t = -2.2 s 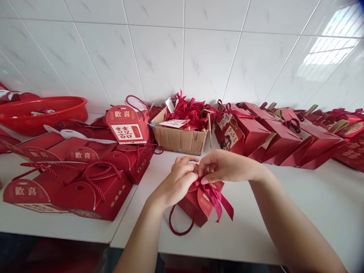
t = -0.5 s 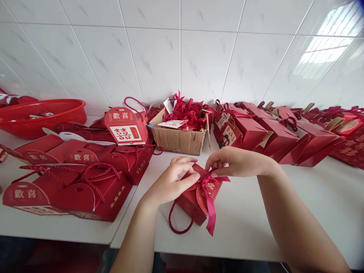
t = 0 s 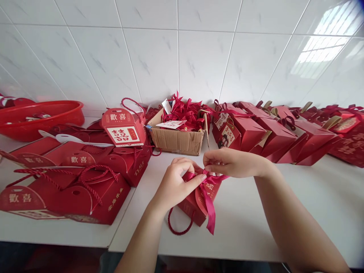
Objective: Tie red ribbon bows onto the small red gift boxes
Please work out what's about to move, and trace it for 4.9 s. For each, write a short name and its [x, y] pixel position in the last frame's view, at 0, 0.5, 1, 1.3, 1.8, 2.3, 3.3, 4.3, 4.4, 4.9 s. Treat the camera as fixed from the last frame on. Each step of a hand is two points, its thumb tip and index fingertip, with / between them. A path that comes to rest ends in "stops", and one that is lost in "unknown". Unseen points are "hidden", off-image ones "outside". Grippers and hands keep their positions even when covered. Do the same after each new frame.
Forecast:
left hand: [204, 176]/[190, 181] [207, 179]/[196, 182] [205, 177]/[196, 182] [205, 177]/[195, 181] [205, 176]/[192, 182] [203, 177]/[190, 182] [203, 172]/[189, 184] [203, 173]/[196, 184] [201, 170]/[197, 182] [199, 169]/[196, 183]
right hand: [208, 170]/[212, 173] [213, 176]/[211, 170] [222, 187]/[228, 177] [228, 192]/[230, 182] [213, 181]/[215, 167] [210, 172]/[211, 173] [211, 171]/[212, 172] [215, 171]/[211, 170] [213, 171]/[204, 166] [201, 184]/[197, 186]

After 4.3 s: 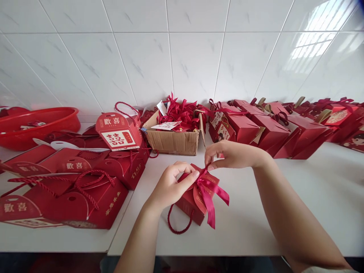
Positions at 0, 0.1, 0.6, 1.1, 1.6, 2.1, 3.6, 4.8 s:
left hand: [197, 172]/[192, 184] [196, 169]/[192, 182] [194, 169]/[192, 183] [193, 174]/[184, 184] [190, 167]/[191, 175] [201, 174]/[183, 180] [202, 178]/[189, 182] [195, 174]/[191, 184]
right hand: [209, 170]/[207, 170] [208, 170]/[199, 166] [197, 184]/[193, 185] [199, 182]/[196, 184] [215, 177]/[204, 168] [206, 171]/[198, 165] [198, 164]/[197, 163] [200, 182]/[194, 184]

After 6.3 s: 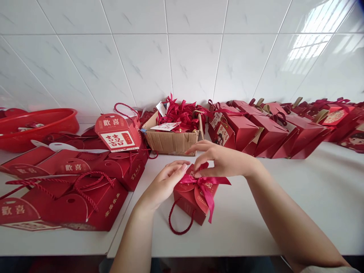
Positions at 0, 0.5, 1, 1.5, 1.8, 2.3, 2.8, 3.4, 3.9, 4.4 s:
small red gift box: [196, 196] [196, 196] [195, 195] [202, 191] [211, 192] [234, 185] [252, 189] [293, 173] stops
red satin ribbon bow: [200, 180] [200, 179] [201, 179] [205, 180] [216, 177] [239, 174] [259, 177] [312, 158] stops
small red gift box: [118, 133] [118, 133] [118, 133] [118, 133] [118, 133] [118, 133] [118, 133] [118, 133] [117, 137] [135, 147]
left hand: [187, 165]/[192, 166] [182, 160]/[182, 182] [184, 197]/[186, 169] [185, 187]/[186, 181] [195, 195]/[194, 192] [214, 213]/[218, 191] [234, 232]/[242, 198] [192, 194]/[194, 183] [177, 189]/[178, 190] [177, 190]/[179, 188]
right hand: [198, 176]/[195, 177] [203, 160]/[197, 158] [222, 176]/[210, 177] [221, 213]/[217, 181] [216, 209]/[225, 191] [237, 202]/[260, 186] [240, 201]/[266, 193] [228, 193]/[263, 172] [126, 146]/[133, 107] unknown

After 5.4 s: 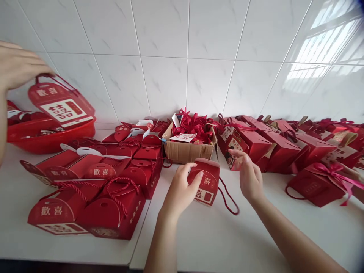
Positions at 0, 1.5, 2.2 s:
small red gift box: [204, 182] [207, 182] [212, 198]
long red satin ribbon: hidden [300, 170] [243, 195]
left hand: [200, 172]/[199, 167] [210, 181]/[206, 192] [212, 171]/[208, 180]
right hand: [243, 157]/[236, 171] [315, 121]/[298, 109] [235, 184]/[234, 189]

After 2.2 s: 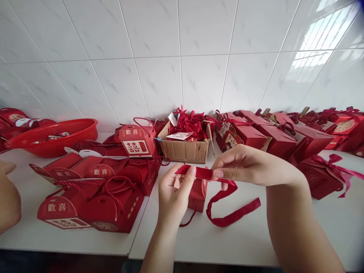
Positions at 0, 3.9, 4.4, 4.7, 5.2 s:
long red satin ribbon: [225, 190] hidden hidden hidden [230, 175]

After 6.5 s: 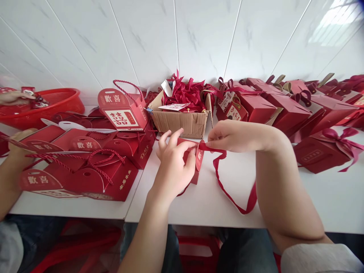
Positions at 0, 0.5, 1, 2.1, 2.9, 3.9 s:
small red gift box: [192, 161] [193, 160] [189, 161] [187, 161] [183, 162] [183, 162]
long red satin ribbon: [218, 163] [218, 164] [217, 181] [204, 155] [203, 158] [159, 138]
left hand: [192, 151]/[197, 150] [192, 151]/[196, 153] [181, 142]/[185, 142] [172, 142]/[170, 140] [169, 137]/[170, 139] [79, 135]/[86, 141]
right hand: [211, 150]/[228, 146] [213, 152]/[226, 145] [200, 139]/[197, 140] [182, 139]/[196, 142] [180, 144]/[191, 148] [211, 152]/[217, 153]

